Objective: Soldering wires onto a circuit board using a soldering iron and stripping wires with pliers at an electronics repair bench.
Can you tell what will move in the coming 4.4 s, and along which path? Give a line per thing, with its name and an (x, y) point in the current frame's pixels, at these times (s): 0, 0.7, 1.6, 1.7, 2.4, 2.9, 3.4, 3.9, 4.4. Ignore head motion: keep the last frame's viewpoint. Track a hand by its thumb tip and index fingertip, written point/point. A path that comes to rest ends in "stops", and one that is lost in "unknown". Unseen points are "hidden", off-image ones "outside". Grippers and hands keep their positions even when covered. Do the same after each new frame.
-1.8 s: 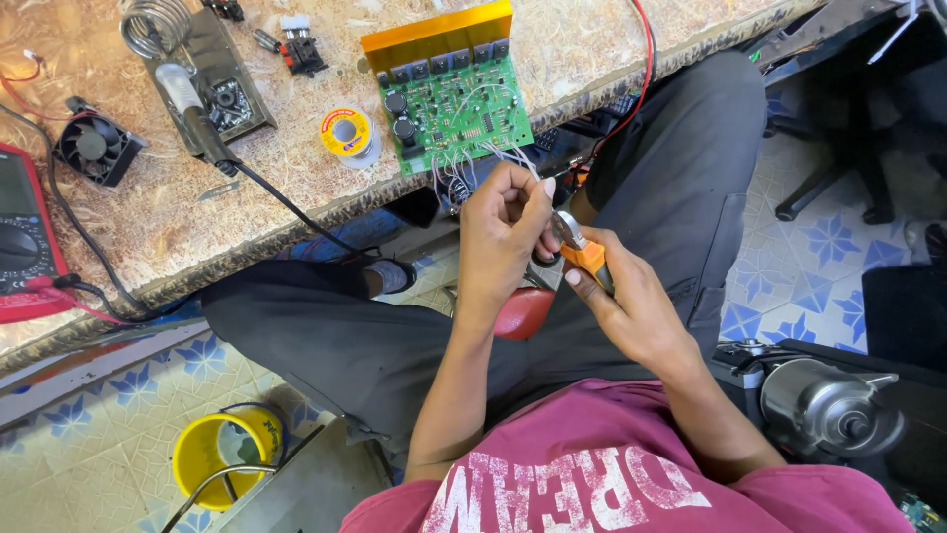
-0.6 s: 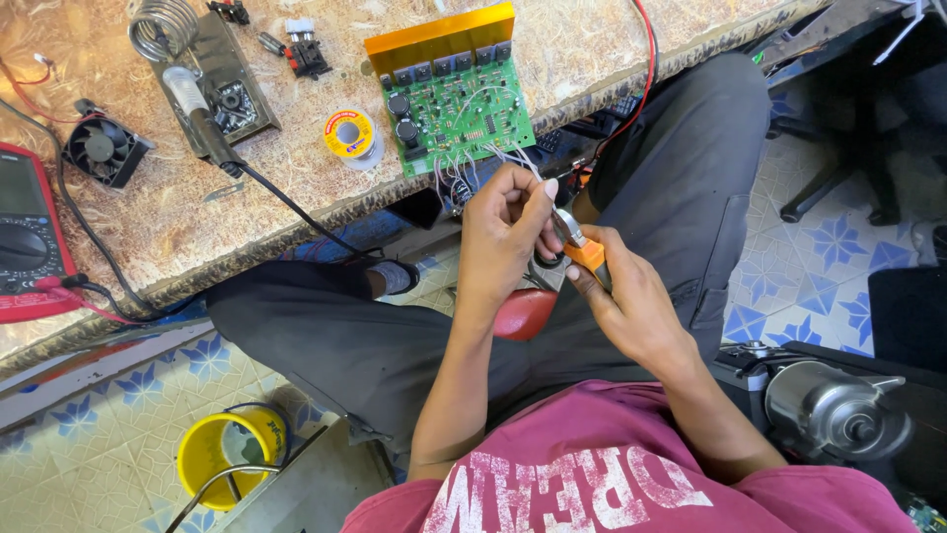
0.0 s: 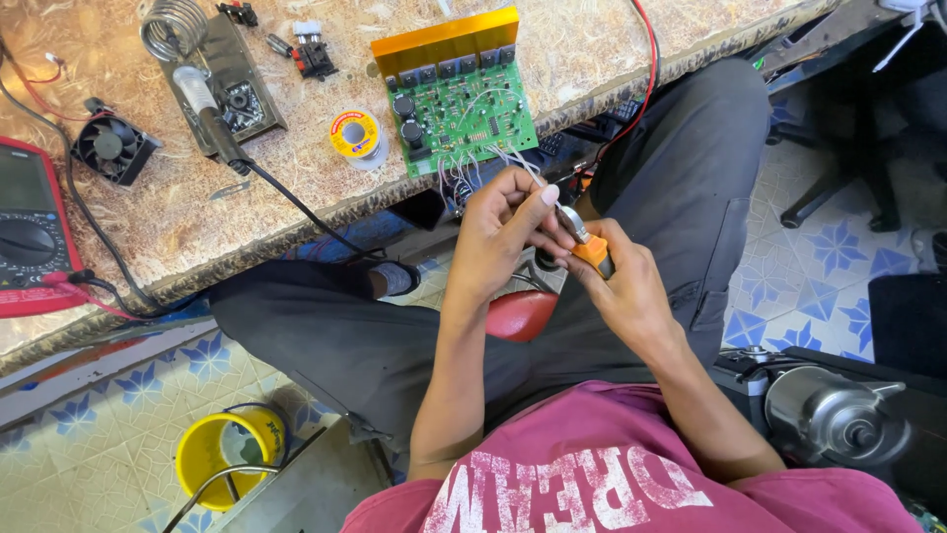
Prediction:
orange-handled cutting pliers: (590, 249) (601, 239) (592, 239) (594, 241) (591, 241) (590, 238) (595, 237) (600, 203) (561, 47)
left hand: (553, 189)/(554, 205) (557, 188)/(560, 202) (554, 187)/(557, 203) (555, 187)/(556, 203) (552, 188)/(553, 199) (552, 189)/(552, 198) (553, 191)/(555, 199) (543, 182)/(548, 194) (532, 177)/(532, 208)
right hand: (564, 259)/(573, 240) (592, 246)/(587, 205) (583, 250)/(580, 213) (582, 250)/(581, 213) (573, 248)/(576, 211) (575, 248)/(575, 212) (578, 251)/(588, 225) (582, 214)/(588, 176) (556, 73)/(577, 24)

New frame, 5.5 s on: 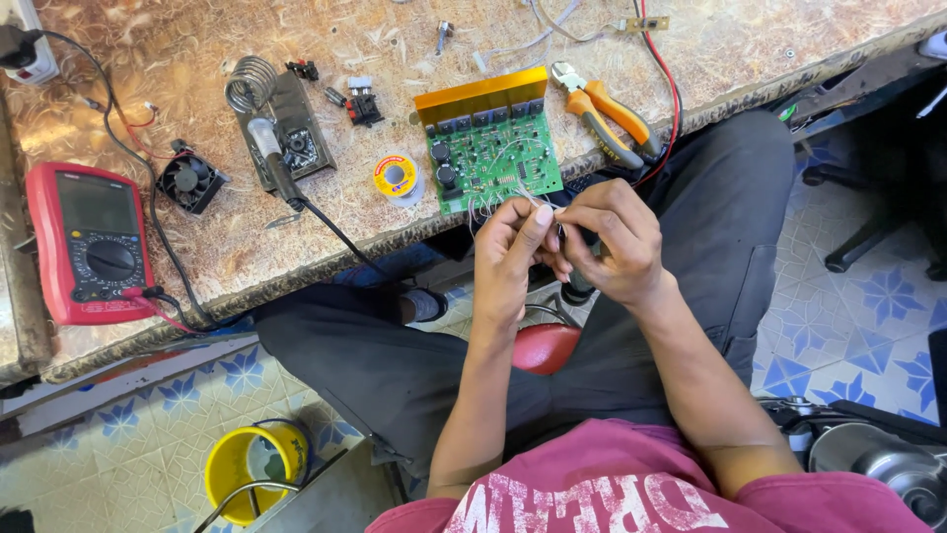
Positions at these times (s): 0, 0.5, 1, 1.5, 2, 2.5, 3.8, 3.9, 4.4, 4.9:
thin white wire: (547, 207) (544, 206) (546, 206) (566, 200) (564, 197) (558, 192) (562, 197) (564, 198) (571, 194) (575, 189)
left hand: (546, 209)/(554, 224) (541, 209)/(550, 226) (546, 208)/(547, 219) (564, 207)/(563, 203) (559, 204)/(561, 196) (554, 203)/(557, 195) (555, 217)/(553, 216) (552, 217)/(554, 216) (558, 207)/(565, 198) (558, 201)/(568, 194)
right hand: (561, 215)/(558, 211) (556, 218)/(552, 215) (558, 212)/(557, 212) (578, 196)/(572, 194) (572, 196)/(568, 196) (568, 194)/(563, 193) (572, 209)/(568, 205) (574, 212)/(568, 209) (578, 205)/(572, 202) (580, 198)/(576, 197)

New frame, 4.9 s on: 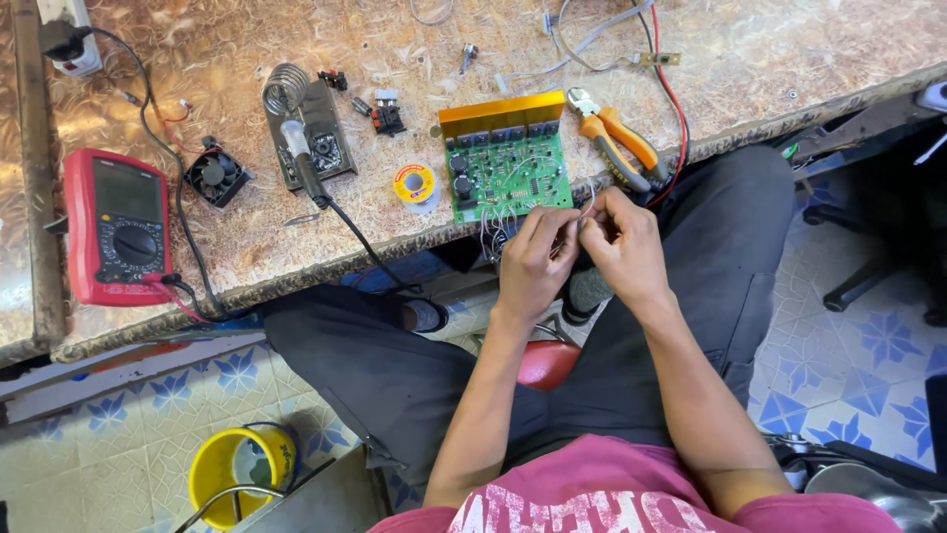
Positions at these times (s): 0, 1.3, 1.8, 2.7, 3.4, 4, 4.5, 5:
orange-handled cutting pliers: (605, 130) (605, 130) (605, 130) (605, 130) (602, 129) (661, 215) (629, 243) (631, 245)
thin white wire: (586, 210) (573, 218) (585, 219) (593, 229) (601, 232) (590, 243) (604, 237) (605, 241)
left hand: (569, 220)/(580, 214) (547, 227)/(557, 223) (576, 234)/(583, 203) (589, 231)/(598, 224) (604, 236)/(610, 235) (594, 237)/(608, 237) stops
right hand: (590, 219)/(586, 218) (593, 226)/(586, 222) (597, 225)/(593, 227) (605, 226)/(599, 229) (603, 162)/(620, 126) (629, 230)/(623, 240) (617, 237)/(622, 225) (616, 234)/(626, 230)

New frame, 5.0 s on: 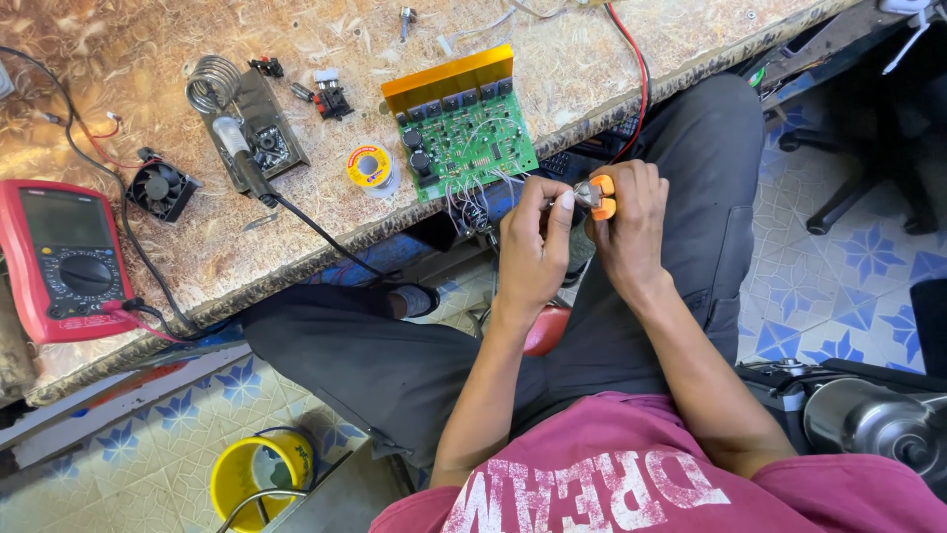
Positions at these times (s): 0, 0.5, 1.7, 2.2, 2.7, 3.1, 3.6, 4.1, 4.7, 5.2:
orange-handled cutting pliers: (601, 197) (589, 203) (575, 215) (573, 217) (593, 202) (620, 210) (603, 219) (617, 221) (602, 205) (590, 196)
thin white wire: (570, 195) (553, 203) (540, 198) (537, 197) (555, 198) stops
left hand: (563, 194)/(572, 197) (546, 204)/(560, 203) (541, 201)/(554, 202) (538, 199)/(551, 206) (546, 197)/(567, 187) (559, 203)/(580, 192) (560, 207)/(562, 178) (564, 205)/(561, 185) (556, 186)/(562, 182) (554, 194)/(561, 202)
right hand: (583, 187)/(594, 182) (579, 206)/(589, 202) (555, 224)/(567, 223) (540, 227)/(553, 241) (558, 207)/(562, 214) (578, 198)/(581, 177) (573, 205)/(566, 195) (579, 205)/(578, 200) (564, 203)/(564, 207) (577, 193)/(576, 177)

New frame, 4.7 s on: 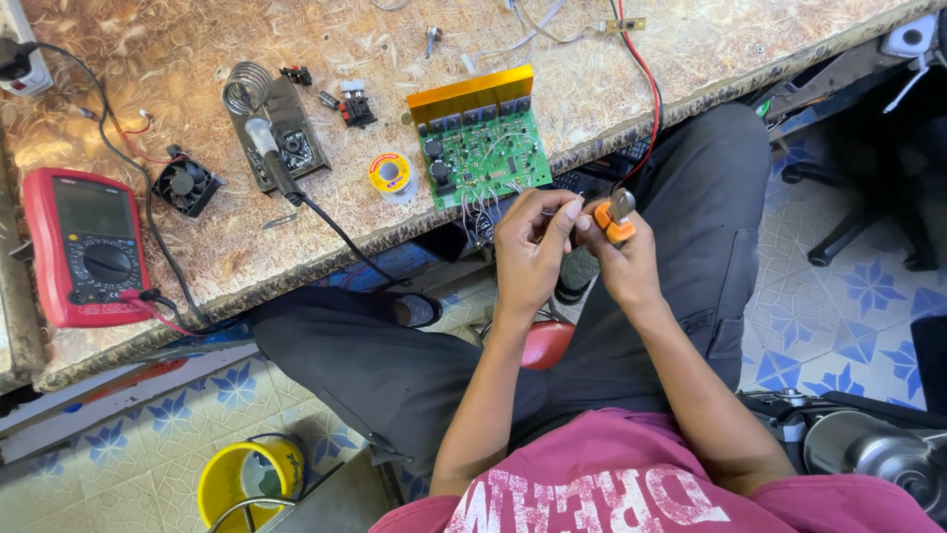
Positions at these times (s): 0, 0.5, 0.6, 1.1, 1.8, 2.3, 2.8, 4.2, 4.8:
orange-handled cutting pliers: (616, 221) (604, 213) (603, 215) (598, 218) (587, 224) (579, 231) (592, 221) stops
thin white wire: (579, 210) (578, 213) (574, 216) (573, 222) (551, 219) (550, 214) (549, 217) (564, 228) (554, 223)
left hand: (573, 200)/(579, 196) (571, 208)/(576, 216) (571, 211)/(574, 217) (570, 215)/(574, 222) (550, 225)/(569, 225) (549, 220)/(564, 221) (544, 220)/(556, 218) (567, 227)/(569, 233) (552, 226)/(575, 226)
right hand: (578, 218)/(577, 221) (591, 209)/(590, 194) (591, 212)/(590, 197) (586, 212)/(588, 206) (579, 235)/(583, 218) (548, 237)/(553, 235) (558, 235)/(560, 238) (582, 221)/(584, 216) (576, 227)/(586, 223)

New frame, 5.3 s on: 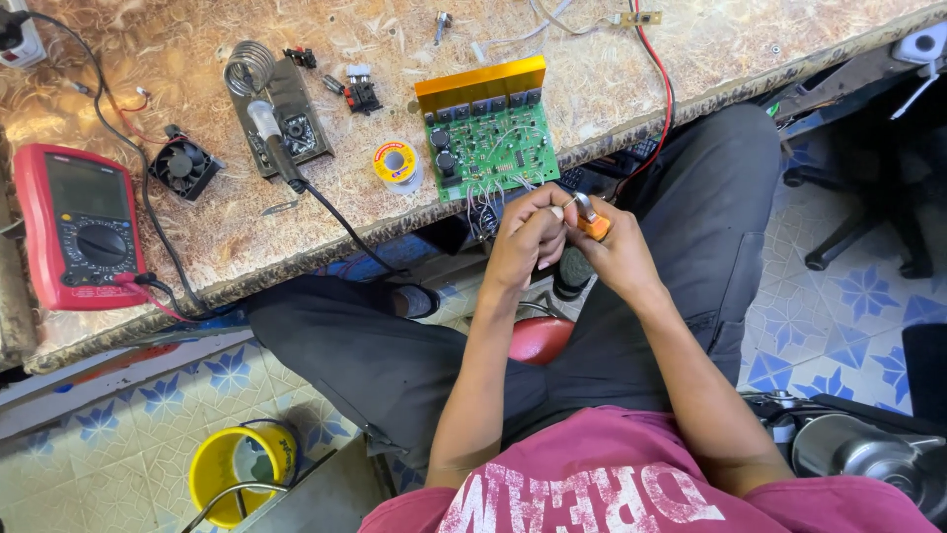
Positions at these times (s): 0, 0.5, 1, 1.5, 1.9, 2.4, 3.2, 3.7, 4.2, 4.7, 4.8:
orange-handled cutting pliers: (593, 224) (590, 224) (597, 217) (611, 209) (625, 185) (573, 147) (618, 232) (613, 215) stops
thin white wire: (562, 209) (559, 206) (558, 218) (566, 209) (519, 227) (482, 228) (583, 193) (591, 204) (589, 208) (587, 213) (580, 218)
left hand: (562, 217)/(576, 220) (560, 214)/(572, 220) (555, 212)/(567, 216) (561, 211)/(583, 205) (505, 221)/(523, 224) (465, 193)/(471, 228) (580, 205)/(583, 181) (584, 210)/(595, 208) (584, 211)/(595, 214) (582, 217)/(593, 220) (571, 224)/(588, 224)
right hand: (563, 229)/(579, 229) (550, 233)/(566, 239) (557, 224)/(567, 237) (573, 214)/(574, 211) (585, 186)/(582, 180) (539, 153)/(532, 120) (577, 219)/(588, 207) (592, 205)/(596, 192) (596, 204)/(602, 193) (591, 207)/(603, 208) (586, 209)/(604, 209)

